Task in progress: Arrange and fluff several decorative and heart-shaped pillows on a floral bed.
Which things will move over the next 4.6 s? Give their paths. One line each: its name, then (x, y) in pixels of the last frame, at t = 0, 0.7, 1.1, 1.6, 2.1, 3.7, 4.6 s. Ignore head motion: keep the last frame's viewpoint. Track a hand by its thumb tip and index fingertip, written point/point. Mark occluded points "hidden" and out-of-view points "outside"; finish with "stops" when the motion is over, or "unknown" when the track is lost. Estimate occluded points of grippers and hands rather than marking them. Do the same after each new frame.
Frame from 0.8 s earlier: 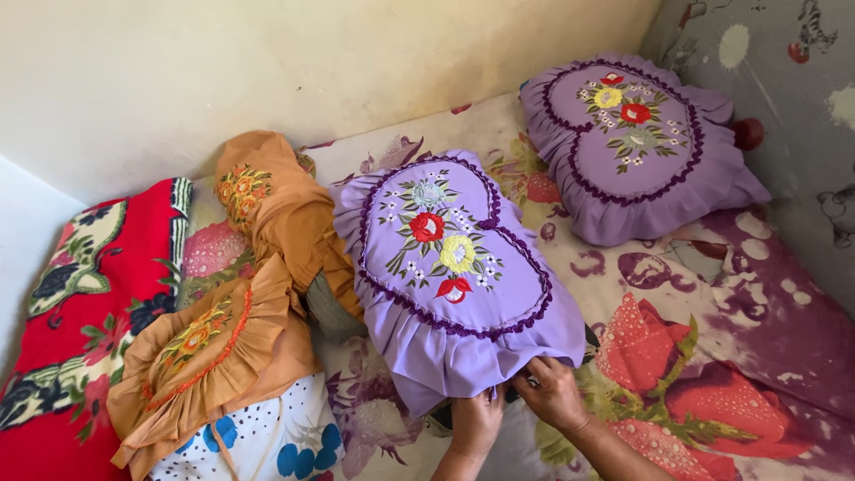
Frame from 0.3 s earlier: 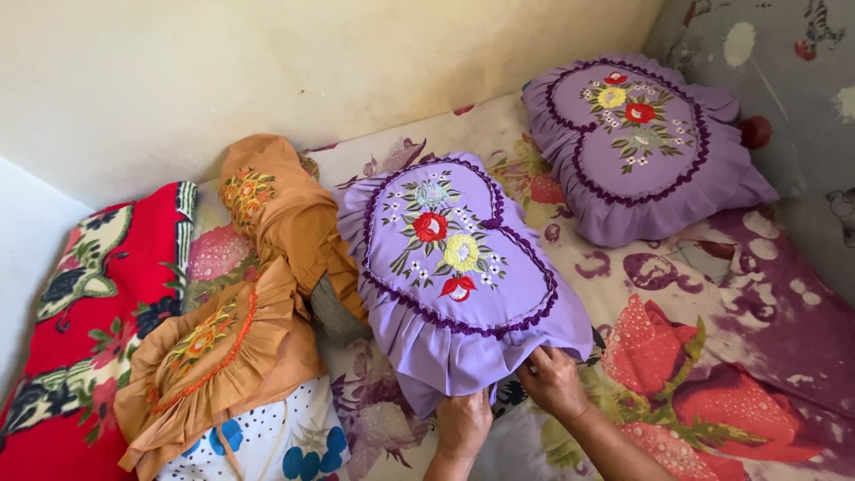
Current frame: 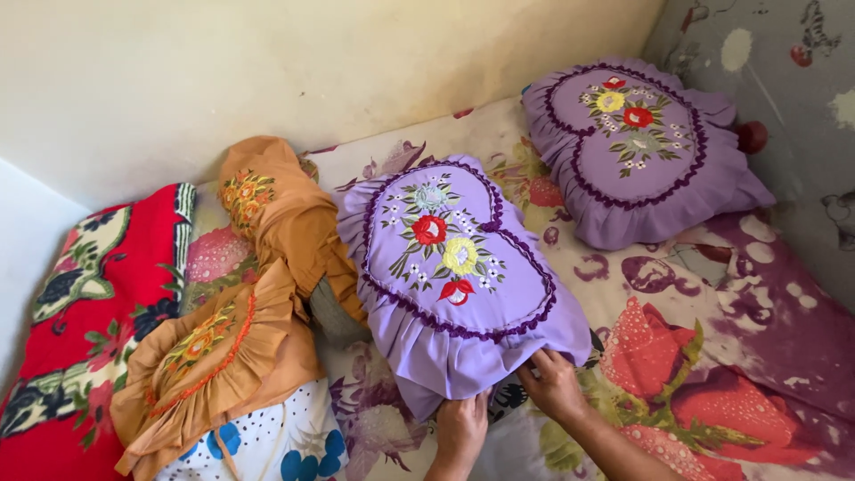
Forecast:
purple ruffled pillow with embroidered heart: (457, 271) (457, 272) (456, 271) (462, 273) (460, 278) (469, 287) (460, 280)
left hand: (486, 389)/(483, 386) (449, 397)/(455, 395) (430, 405)/(448, 403) (411, 402)/(433, 400) unknown
right hand: (521, 365)/(526, 355) (480, 385)/(479, 385) (476, 385)/(472, 365) (496, 355)/(465, 353) (494, 380)/(477, 373) (467, 468)/(446, 452) (516, 302)/(545, 270)

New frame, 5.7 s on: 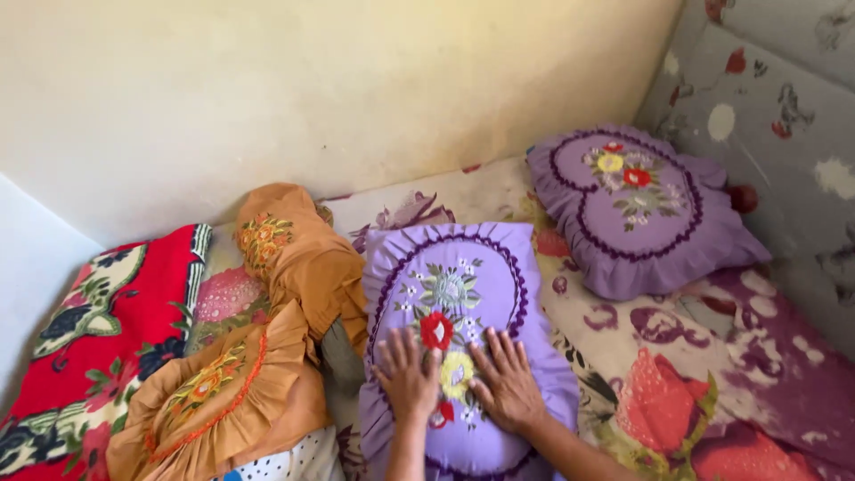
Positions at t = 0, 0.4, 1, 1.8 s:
purple ruffled pillow with embroidered heart: (458, 361) (454, 356) (463, 356) (566, 351)
left hand: (438, 353)/(406, 328) (403, 360)/(353, 358) (396, 389)/(389, 385) (535, 397)/(517, 385)
right hand: (471, 383)/(474, 344) (472, 379)/(472, 342) (483, 368)/(482, 330) (651, 345)/(640, 324)

